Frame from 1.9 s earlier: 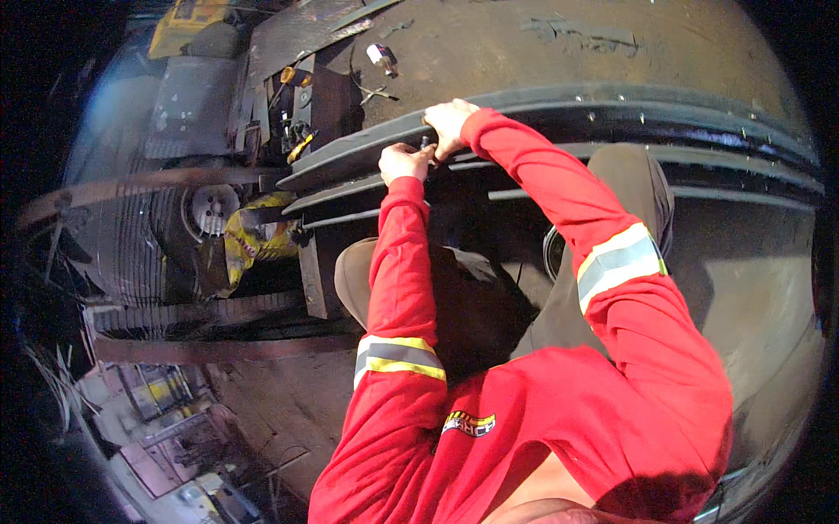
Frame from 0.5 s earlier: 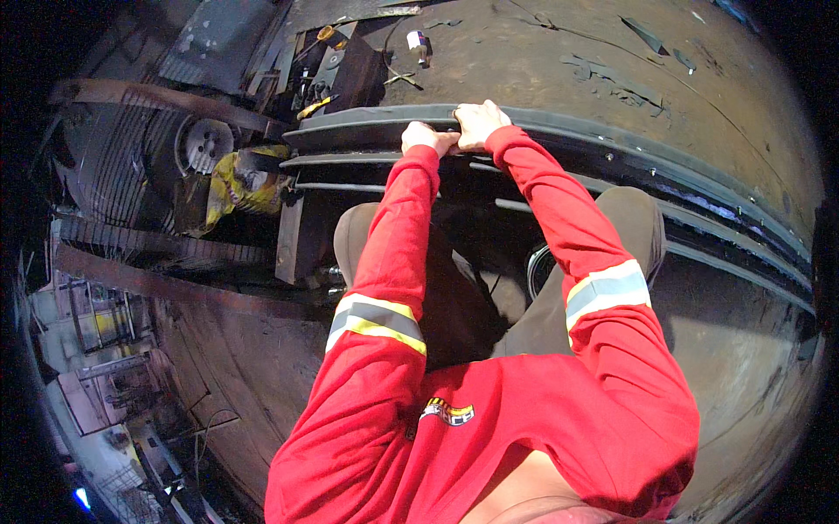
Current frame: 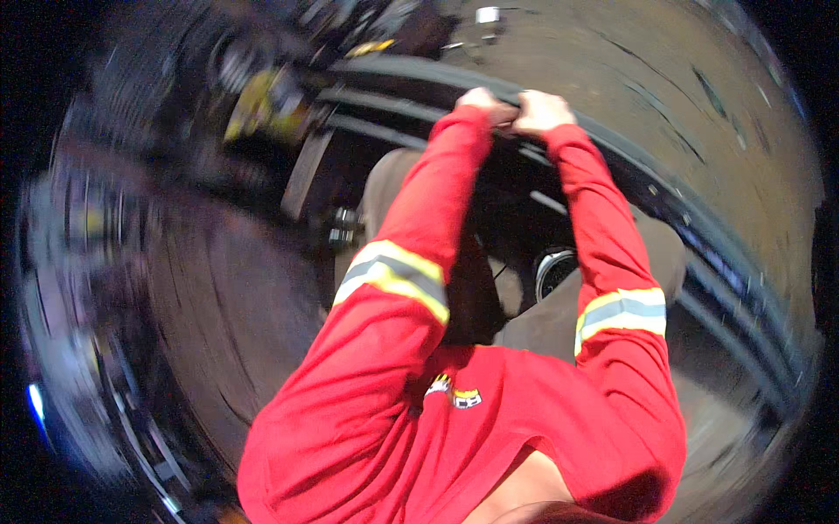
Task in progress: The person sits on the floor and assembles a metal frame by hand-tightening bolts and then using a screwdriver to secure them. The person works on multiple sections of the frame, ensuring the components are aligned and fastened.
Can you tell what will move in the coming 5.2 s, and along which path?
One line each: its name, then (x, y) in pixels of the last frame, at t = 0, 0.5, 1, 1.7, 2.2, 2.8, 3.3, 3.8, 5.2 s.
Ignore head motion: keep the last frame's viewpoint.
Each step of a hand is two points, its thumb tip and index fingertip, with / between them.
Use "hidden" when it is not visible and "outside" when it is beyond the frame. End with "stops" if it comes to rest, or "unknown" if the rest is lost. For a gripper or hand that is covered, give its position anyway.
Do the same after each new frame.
small metal socket: hidden hidden (529, 111) (496, 123) (497, 123) (497, 122) (498, 125) (499, 127) hidden
left hand: (516, 118)/(498, 116) (552, 99)/(530, 86) outside (464, 93)/(454, 90) (510, 100)/(506, 99) (558, 87)/(541, 86) (546, 64)/(526, 67) (477, 89)/(458, 87) (399, 125)/(396, 114)
right hand: (509, 128)/(526, 110) (521, 97)/(534, 80) (518, 121)/(541, 96) (492, 133)/(513, 108) (506, 133)/(520, 107) (496, 140)/(518, 124) (496, 138)/(514, 119) (496, 136)/(515, 115) (502, 122)/(522, 93)

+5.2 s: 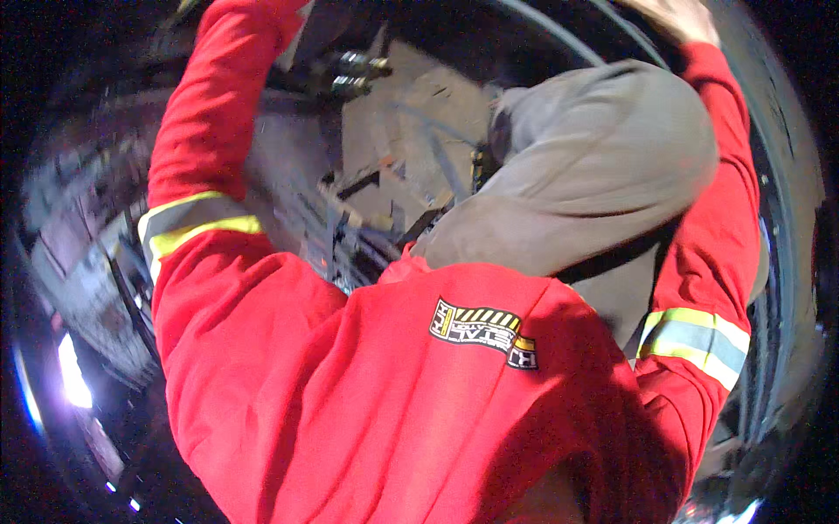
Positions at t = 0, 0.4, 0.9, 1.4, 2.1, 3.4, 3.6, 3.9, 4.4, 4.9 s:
yellow and black screwdriver: hidden (475, 167) (475, 167) (472, 177) hidden (745, 40) hidden hidden hidden hidden
left hand: outside (267, 320)/(264, 290) (469, 129)/(470, 129) (477, 164)/(467, 144) unknown
right hand: outside outside outside (616, 6)/outside outside outside outside outside/(678, 6) outside unknown

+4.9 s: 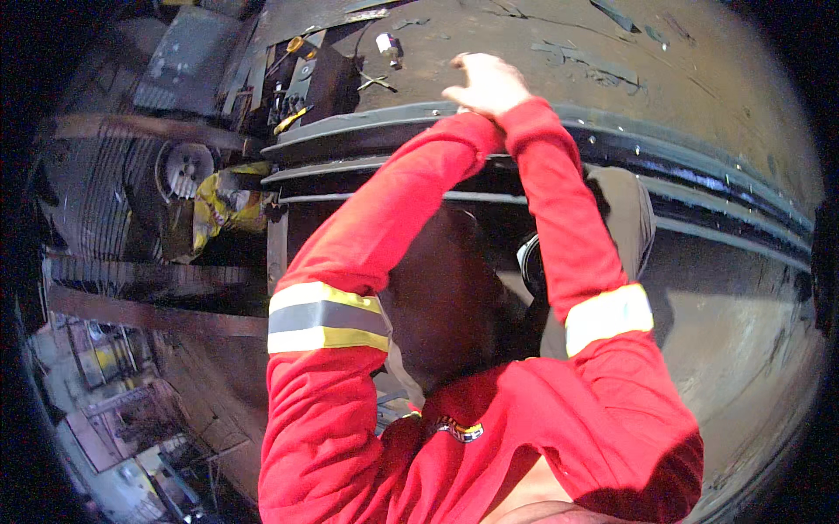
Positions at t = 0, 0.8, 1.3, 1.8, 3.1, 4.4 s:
left hand: (507, 133)/(501, 121) (555, 147)/(553, 132) (560, 148)/(558, 132) (567, 147)/(567, 129) (518, 191)/(539, 175) (366, 140)/(358, 148)
right hand: (449, 93)/(460, 65) (448, 149)/(454, 125) (446, 144)/(455, 123) (446, 143)/(456, 123) (449, 143)/(460, 120) (440, 147)/(449, 127)

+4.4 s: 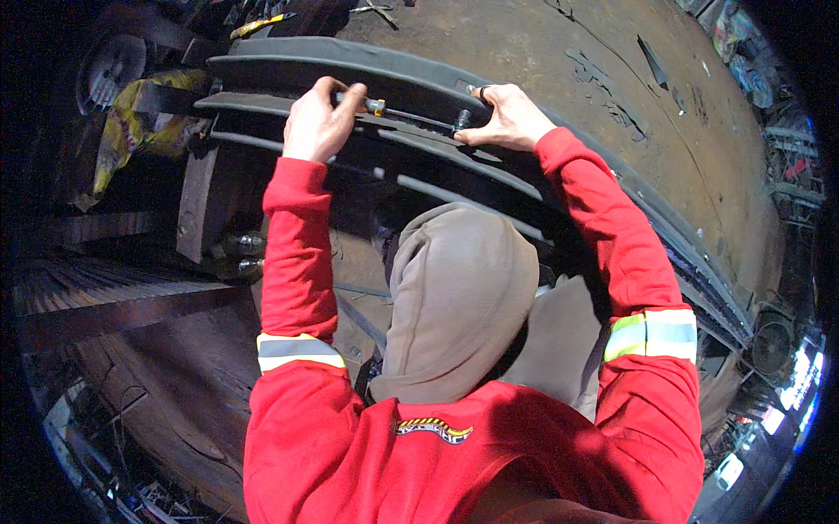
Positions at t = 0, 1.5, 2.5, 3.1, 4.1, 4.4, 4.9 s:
yellow and black screwdriver: (380, 109) (465, 71) (528, 135) (498, 157) (522, 155) (536, 200) (368, 110)
left hand: (360, 89)/(338, 94) (482, 60)/(473, 28) (557, 173)/(582, 134) (546, 190)/(546, 182) (574, 194)/(579, 179) (537, 220)/(568, 202) (347, 94)/(322, 85)
right hand: (460, 136)/(471, 111) (463, 117)/(459, 109) (461, 104)/(466, 112) (470, 123)/(479, 114) (467, 134)/(486, 105) stops

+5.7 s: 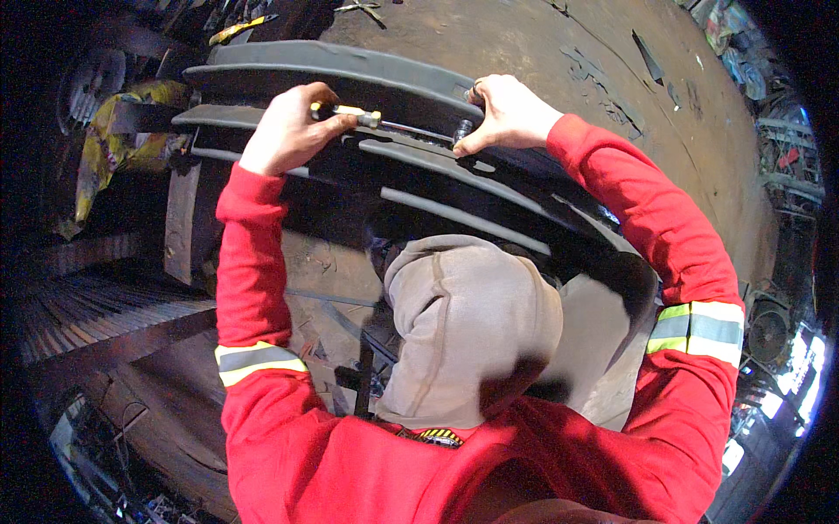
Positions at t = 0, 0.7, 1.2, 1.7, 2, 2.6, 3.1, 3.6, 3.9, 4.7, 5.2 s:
yellow and black screwdriver: (374, 121) (486, 66) (498, 168) hidden hidden hidden (365, 108) (371, 111) (369, 112) (370, 114) (378, 124)
left hand: (353, 119)/(332, 106) (506, 84)/(504, 40) (554, 204)/(549, 195) (558, 183)/(558, 172) (558, 201)/(560, 192) (496, 215)/(548, 187) (334, 88)/(316, 77) (343, 87)/(325, 79) (343, 87)/(326, 80) (337, 86)/(335, 94) (355, 114)/(332, 114)
right hand: (464, 149)/(482, 115) (477, 112)/(474, 111) (465, 120)/(481, 119) (465, 149)/(479, 115) stops

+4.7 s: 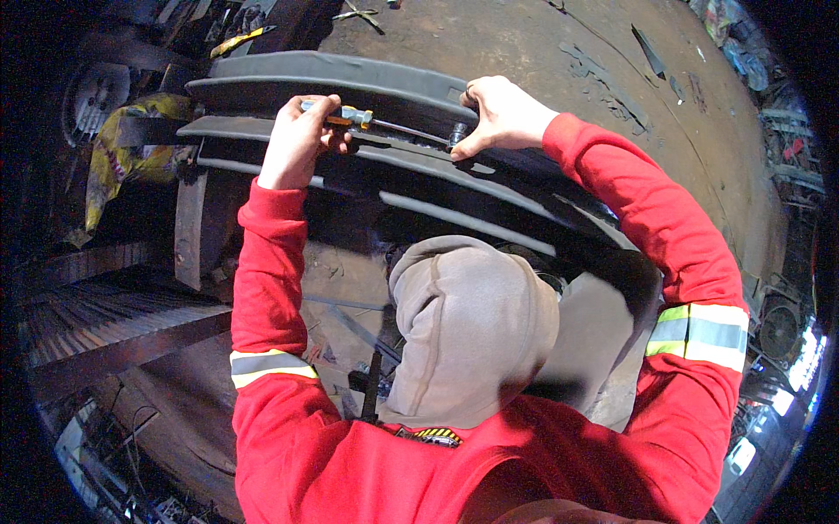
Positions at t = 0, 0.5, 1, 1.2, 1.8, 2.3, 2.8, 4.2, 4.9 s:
yellow and black screwdriver: (368, 121) (378, 130) (388, 114) (397, 100) (523, 133) (508, 164) (514, 167) (367, 130) (382, 133)
left hand: (335, 95)/(334, 102) (354, 121)/(332, 121) (363, 100)/(347, 76) (381, 75)/(355, 38) (579, 141)/(591, 110) (570, 205)/(581, 190) (579, 201)/(577, 192) (333, 135)/(342, 114) (343, 140)/(361, 113)
right hand: (463, 152)/(479, 117) (463, 152)/(479, 117) (463, 153)/(479, 114) (464, 155)/(479, 114) (474, 85)/(471, 113) (471, 142)/(491, 126) (464, 153)/(483, 119) stops

